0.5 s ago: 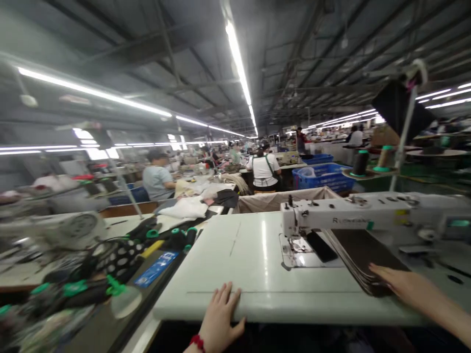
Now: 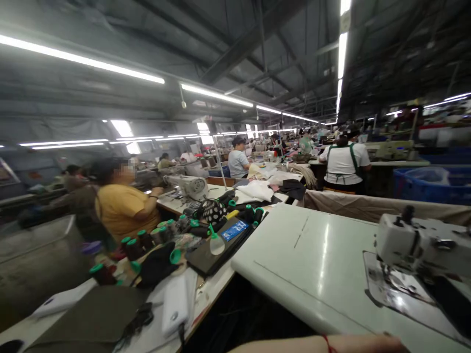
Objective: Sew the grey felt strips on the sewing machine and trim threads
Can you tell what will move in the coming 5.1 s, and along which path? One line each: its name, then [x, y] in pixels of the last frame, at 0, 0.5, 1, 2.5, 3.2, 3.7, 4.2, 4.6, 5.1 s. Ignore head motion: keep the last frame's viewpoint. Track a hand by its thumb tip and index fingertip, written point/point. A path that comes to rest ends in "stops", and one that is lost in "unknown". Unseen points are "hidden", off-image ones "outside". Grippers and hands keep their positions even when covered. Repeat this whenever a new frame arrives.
grey felt strip: outside [370, 351] [359, 325] [378, 314] [374, 308] [374, 297] [373, 282] [370, 268] [364, 252]

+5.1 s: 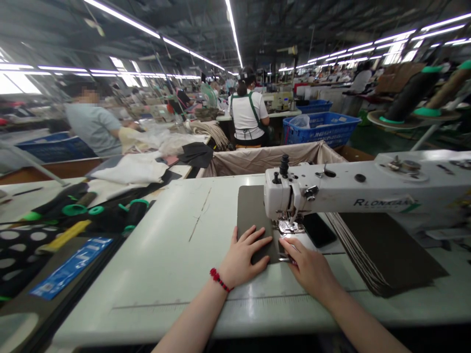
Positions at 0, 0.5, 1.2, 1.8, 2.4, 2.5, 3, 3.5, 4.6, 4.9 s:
grey felt strip: [256, 226] [254, 215] [253, 208] [251, 208] [249, 212] [248, 213] [213, 276] [229, 309] [242, 308] [241, 311]
small metal thread snips: [286, 260] [286, 260] [286, 259] [285, 260] [284, 258] [283, 259] [314, 287] outside [328, 323] [356, 334]
left hand: [267, 258]/[273, 239] [268, 255]/[272, 235] [269, 252]/[271, 230] [270, 254]/[269, 230] [270, 261]/[268, 233] [270, 260]/[266, 232] [219, 284]/[227, 257] [255, 327]/[261, 297] [302, 335]/[311, 324] [303, 325]/[308, 321]
right hand: [294, 259]/[281, 240] [294, 260]/[280, 240] [295, 259]/[281, 241] [296, 261]/[280, 243] [295, 259]/[277, 245] [295, 259]/[277, 246] [312, 290]/[298, 276] outside [329, 331]/[328, 330] [345, 333]/[348, 335]

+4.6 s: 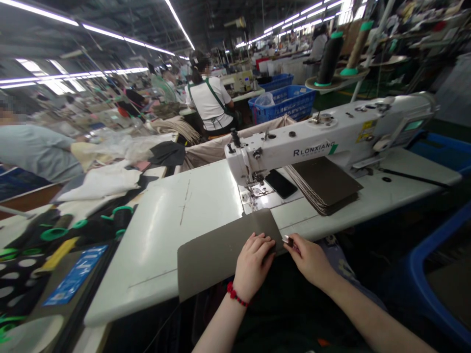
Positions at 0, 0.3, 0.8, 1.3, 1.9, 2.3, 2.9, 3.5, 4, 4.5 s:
small metal thread snips: [289, 241] [305, 240] [283, 231] [282, 230] [290, 229] [283, 231] [281, 232] [306, 249] [303, 261] [301, 259]
left hand: [273, 253]/[278, 245] [271, 246]/[275, 243] [267, 234]/[271, 239] [267, 234]/[271, 240] [271, 236]/[273, 243] [273, 237]/[275, 243] [273, 238]/[274, 243] [278, 251]/[278, 245] [277, 258]/[281, 235] [278, 259]/[281, 235]
right hand: [289, 244]/[290, 246] [297, 242]/[302, 243] [284, 235]/[287, 234] [283, 234]/[285, 234] [290, 233]/[293, 230] [285, 234]/[289, 230] [285, 233]/[290, 231] [301, 248]/[311, 252] [298, 262]/[301, 266] [298, 260]/[301, 267]

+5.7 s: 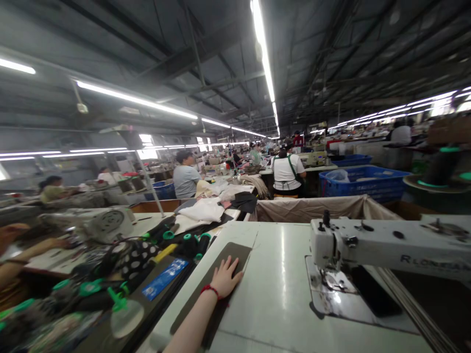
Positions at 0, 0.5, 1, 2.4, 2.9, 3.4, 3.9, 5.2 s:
grey felt strip: [213, 292] [215, 266] [219, 268] stops
grey felt strip: [438, 309] [470, 315] outside outside [316, 346] [301, 296] [301, 294] [309, 293]
small metal thread snips: hidden outside hidden [334, 310] [334, 310] [328, 310] [329, 311] [335, 308]
left hand: [241, 276]/[237, 262] [241, 260]/[239, 251] outside [313, 311]/[318, 287] [312, 311]/[318, 289] [309, 310]/[315, 289] [310, 312]/[313, 289] [314, 310]/[318, 288]

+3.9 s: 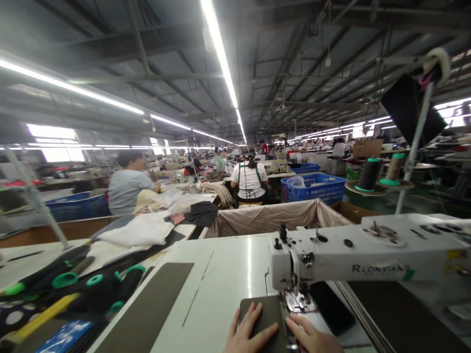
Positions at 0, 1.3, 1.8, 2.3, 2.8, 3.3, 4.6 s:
grey felt strip: [263, 329] [271, 328] [264, 299] [259, 279] [259, 275] hidden outside
small metal thread snips: [293, 346] [299, 345] [299, 345] [297, 346] [299, 349] [298, 346] outside
left hand: outside/[275, 323] outside/[280, 324] outside/[279, 323] [275, 350]/[277, 315] [276, 343]/[275, 307] unknown
right hand: [306, 349]/[283, 322] [308, 350]/[289, 320] [309, 349]/[290, 319] [309, 349]/[290, 320] [308, 349]/[290, 322] [308, 350]/[289, 322] outside

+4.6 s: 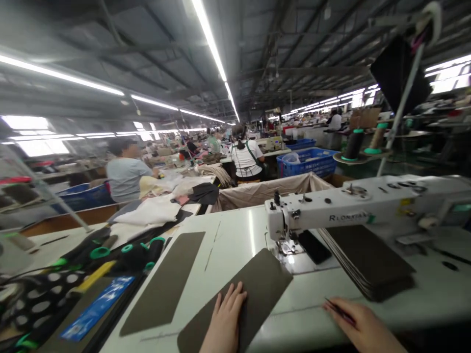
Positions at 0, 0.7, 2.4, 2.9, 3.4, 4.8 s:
grey felt strip: [241, 304] [269, 310] [168, 260] [171, 277] stops
grey felt strip: [369, 253] [369, 253] [369, 253] [338, 292] outside [279, 317]
small metal thread snips: [339, 311] [350, 346] hidden hidden hidden [292, 281]
left hand: [230, 320]/[248, 295] [271, 314]/[282, 294] [151, 294]/[169, 277] [184, 319]/[193, 301] [308, 348]/[306, 301] unknown
right hand: [331, 307]/[321, 304] outside unknown

